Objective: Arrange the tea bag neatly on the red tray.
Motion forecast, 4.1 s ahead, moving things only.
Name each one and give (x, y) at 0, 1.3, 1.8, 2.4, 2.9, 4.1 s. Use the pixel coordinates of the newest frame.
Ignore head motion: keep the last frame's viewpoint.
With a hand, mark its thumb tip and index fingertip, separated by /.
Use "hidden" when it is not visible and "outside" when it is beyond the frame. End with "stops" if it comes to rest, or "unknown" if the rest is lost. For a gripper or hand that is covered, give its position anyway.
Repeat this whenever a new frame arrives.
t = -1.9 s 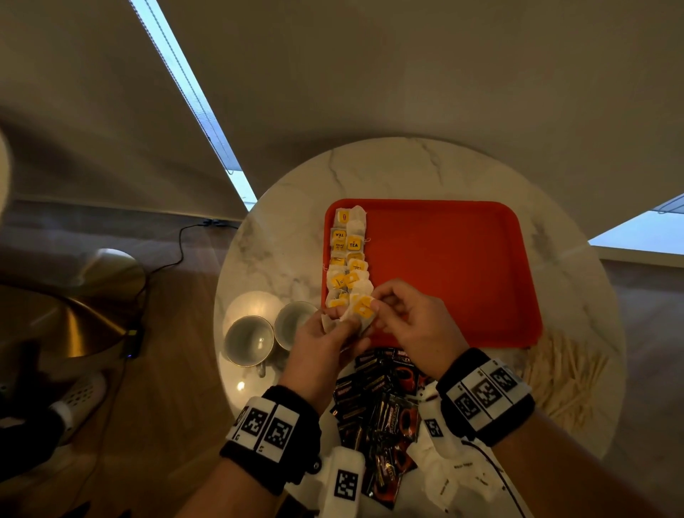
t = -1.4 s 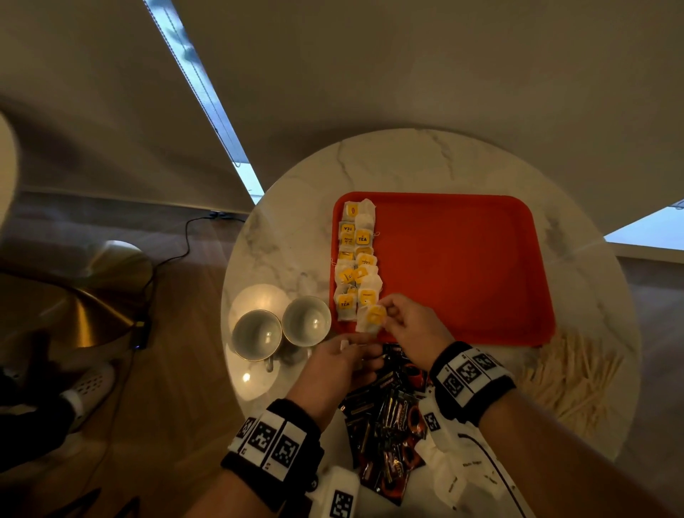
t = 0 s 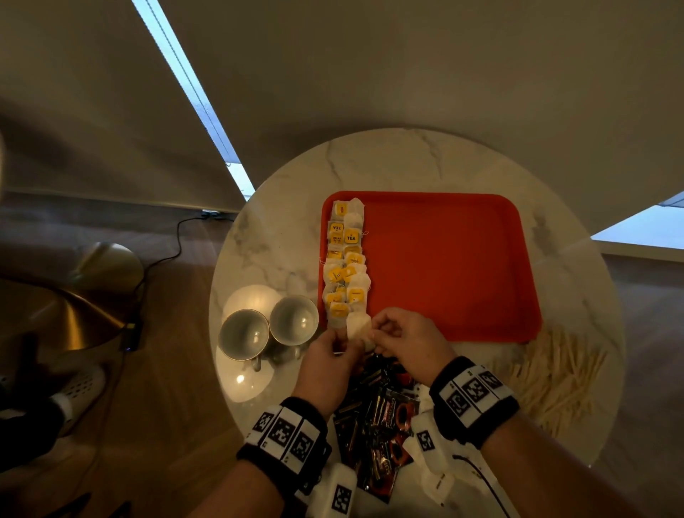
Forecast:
white tea bag with yellow tag: (358, 327) (353, 310) (354, 310) (354, 312) hidden hidden
left hand: (359, 337)/(361, 333) (372, 330)/(357, 306) (372, 329)/(357, 307) (372, 334)/(360, 314) (370, 333)/(361, 316) (379, 322)/(362, 297)
right hand: (371, 333)/(370, 331) (335, 258)/(334, 257) (333, 253)/(334, 245) (332, 276)/(331, 274) (332, 287)/(332, 285) (363, 242)/(371, 238)

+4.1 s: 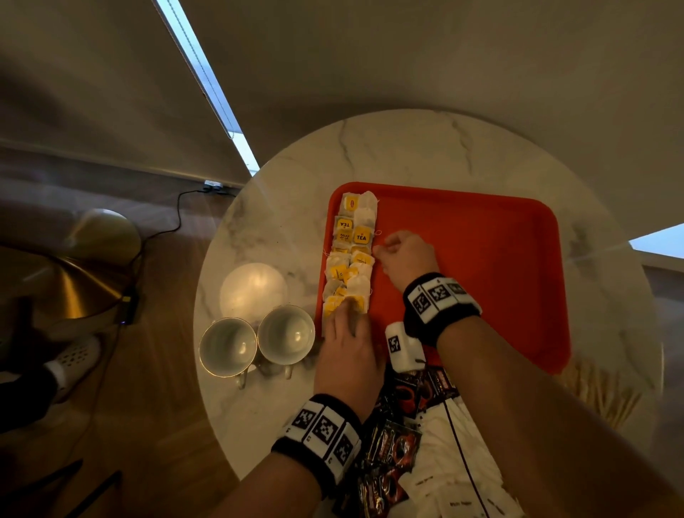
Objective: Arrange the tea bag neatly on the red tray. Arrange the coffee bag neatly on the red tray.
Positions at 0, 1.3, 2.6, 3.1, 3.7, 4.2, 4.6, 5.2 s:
small bunch of black coffee sachets: hidden (378, 391) (389, 338) (368, 293) (373, 277) (383, 263) stops
black coffee sachet: hidden hidden (431, 366) (420, 246) (398, 203) stops
black coffee sachet: hidden hidden hidden hidden hidden (415, 265) (433, 223) (424, 207)
left hand: (385, 343)/(367, 310) (359, 405)/(348, 366) (412, 350)/(395, 327) (379, 281)/(359, 270) (390, 265)/(363, 251) (398, 246)/(377, 245) (376, 251)/(356, 243) (381, 244)/(357, 237)
right hand: (374, 245)/(384, 240) (390, 405)/(399, 379) (426, 353)/(437, 332) (428, 239)/(430, 231) (414, 200)/(417, 207) (424, 263)/(421, 259) (443, 218)/(443, 214) (421, 208)/(424, 221)

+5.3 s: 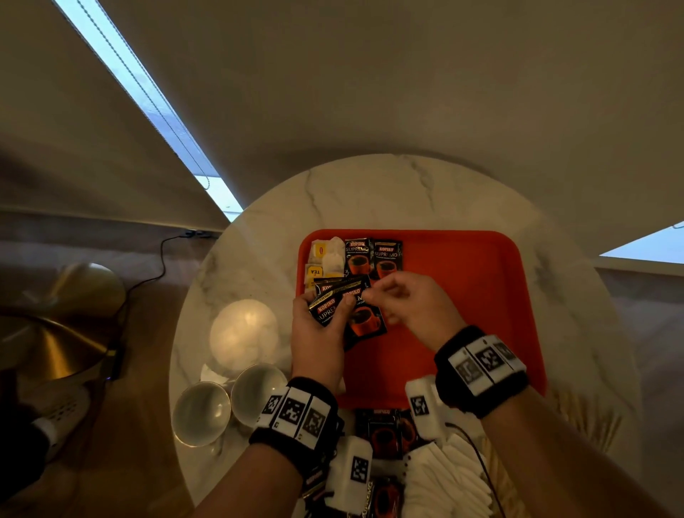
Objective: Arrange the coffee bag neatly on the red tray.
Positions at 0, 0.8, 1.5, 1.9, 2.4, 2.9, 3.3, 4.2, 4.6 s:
small bunch of black coffee sachets: (347, 310) (330, 316) (339, 308) (346, 304) hidden hidden hidden hidden hidden
black coffee sachet: (360, 307) (361, 271) (359, 263) stops
black coffee sachet: hidden hidden (398, 272) (389, 261) stops
black coffee sachet: hidden hidden hidden hidden (375, 295) (358, 278) stops
large bunch of black coffee sachets: hidden hidden hidden hidden hidden hidden (340, 489) (354, 444) (371, 405)
left hand: (348, 294)/(326, 287) (327, 309)/(316, 301) (330, 303)/(331, 299) (340, 306)/(334, 297) (351, 314)/(348, 302) (357, 417)/(360, 407) (325, 495)/(307, 429) (345, 472)/(326, 422) (373, 411)/(372, 388)
right hand: (366, 289)/(372, 293) (376, 261)/(380, 263) (413, 272)/(412, 267) (408, 263)/(414, 263) (388, 299)/(389, 295) (383, 331)/(390, 329) outside/(357, 455) (369, 444)/(372, 430) (378, 414)/(377, 394)

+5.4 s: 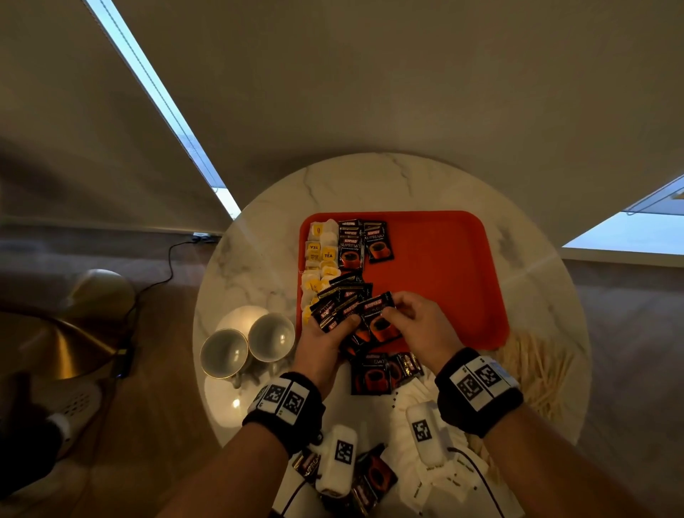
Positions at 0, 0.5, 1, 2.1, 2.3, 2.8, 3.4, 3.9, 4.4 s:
large bunch of black coffee sachets: (342, 307) (329, 304) (326, 299) (315, 279) (314, 281) (316, 279) (327, 277) stops
black coffee sachet: (379, 317) (383, 258) (376, 257) (373, 240) stops
black coffee sachet: hidden hidden hidden (363, 246) (352, 252) (345, 231) stops
black coffee sachet: hidden hidden hidden hidden hidden hidden (352, 237) (374, 238) (368, 224)
left hand: (358, 321)/(352, 303) (337, 310)/(332, 296) (333, 306)/(328, 293) (324, 278)/(317, 272) (320, 280)/(313, 274) (326, 277)/(319, 271) (336, 271)/(334, 267) (331, 275)/(328, 273) (331, 272)/(329, 271)
right hand: (386, 307)/(378, 308) (388, 252)/(397, 245) (374, 258)/(388, 248) (376, 265)/(377, 262) (364, 266)/(368, 260) (357, 247)/(365, 254) (366, 265)/(365, 262) (387, 254)/(391, 251) (377, 243)/(384, 247)

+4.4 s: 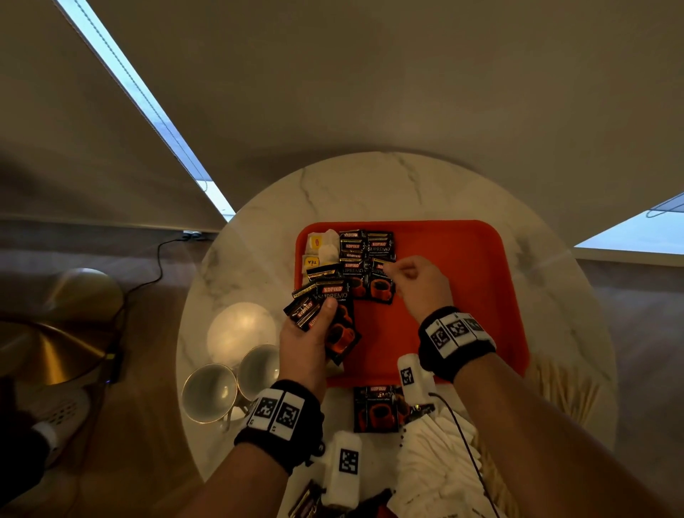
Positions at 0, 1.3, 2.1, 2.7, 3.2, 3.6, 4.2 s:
large bunch of black coffee sachets: (323, 309) (319, 305) (310, 302) (320, 308) (325, 304) (304, 304) (314, 306)
black coffee sachet: (336, 299) (353, 285) stops
black coffee sachet: hidden hidden (396, 296) (386, 288) (385, 275) stops
black coffee sachet: hidden hidden hidden hidden (334, 311) (369, 297) (357, 300)
left hand: (333, 301)/(330, 297) (332, 301)/(326, 293) (312, 293)/(317, 292) (326, 302)/(327, 296) (346, 308)/(340, 295) (310, 302)/(310, 297) (325, 308)/(322, 298)
right hand: (385, 263)/(392, 266) (344, 305)/(355, 291) (399, 291)/(404, 289) (385, 286)/(402, 277) (353, 321)/(356, 308) (382, 305)/(382, 300) (370, 290)/(377, 297)

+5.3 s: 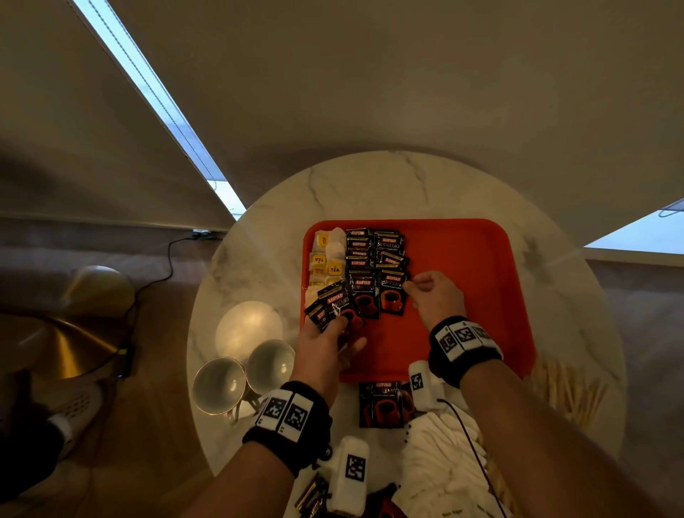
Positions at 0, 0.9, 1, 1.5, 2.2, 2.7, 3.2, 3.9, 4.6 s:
few black coffee sachets: (385, 405) (385, 405) (385, 405) (385, 405) (385, 405) (400, 435) (379, 471) (360, 416) (344, 391)
black coffee sachet: hidden hidden hidden hidden hidden hidden hidden (392, 335) (364, 313)
left hand: (343, 316)/(337, 299) (340, 321)/(340, 306) (341, 323)/(342, 309) (378, 317)/(379, 305) (379, 340)/(383, 334) (387, 411)/(358, 382) (369, 435)/(351, 405) (366, 374)/(360, 358) (352, 367)/(345, 346)
right hand: (405, 280)/(412, 279) (378, 303)/(378, 300) (378, 299)/(382, 300) (400, 303)/(405, 302) (401, 326)/(411, 325) (410, 399)/(419, 387) (390, 416)/(394, 411) (407, 333)/(405, 329) (378, 303)/(384, 302)

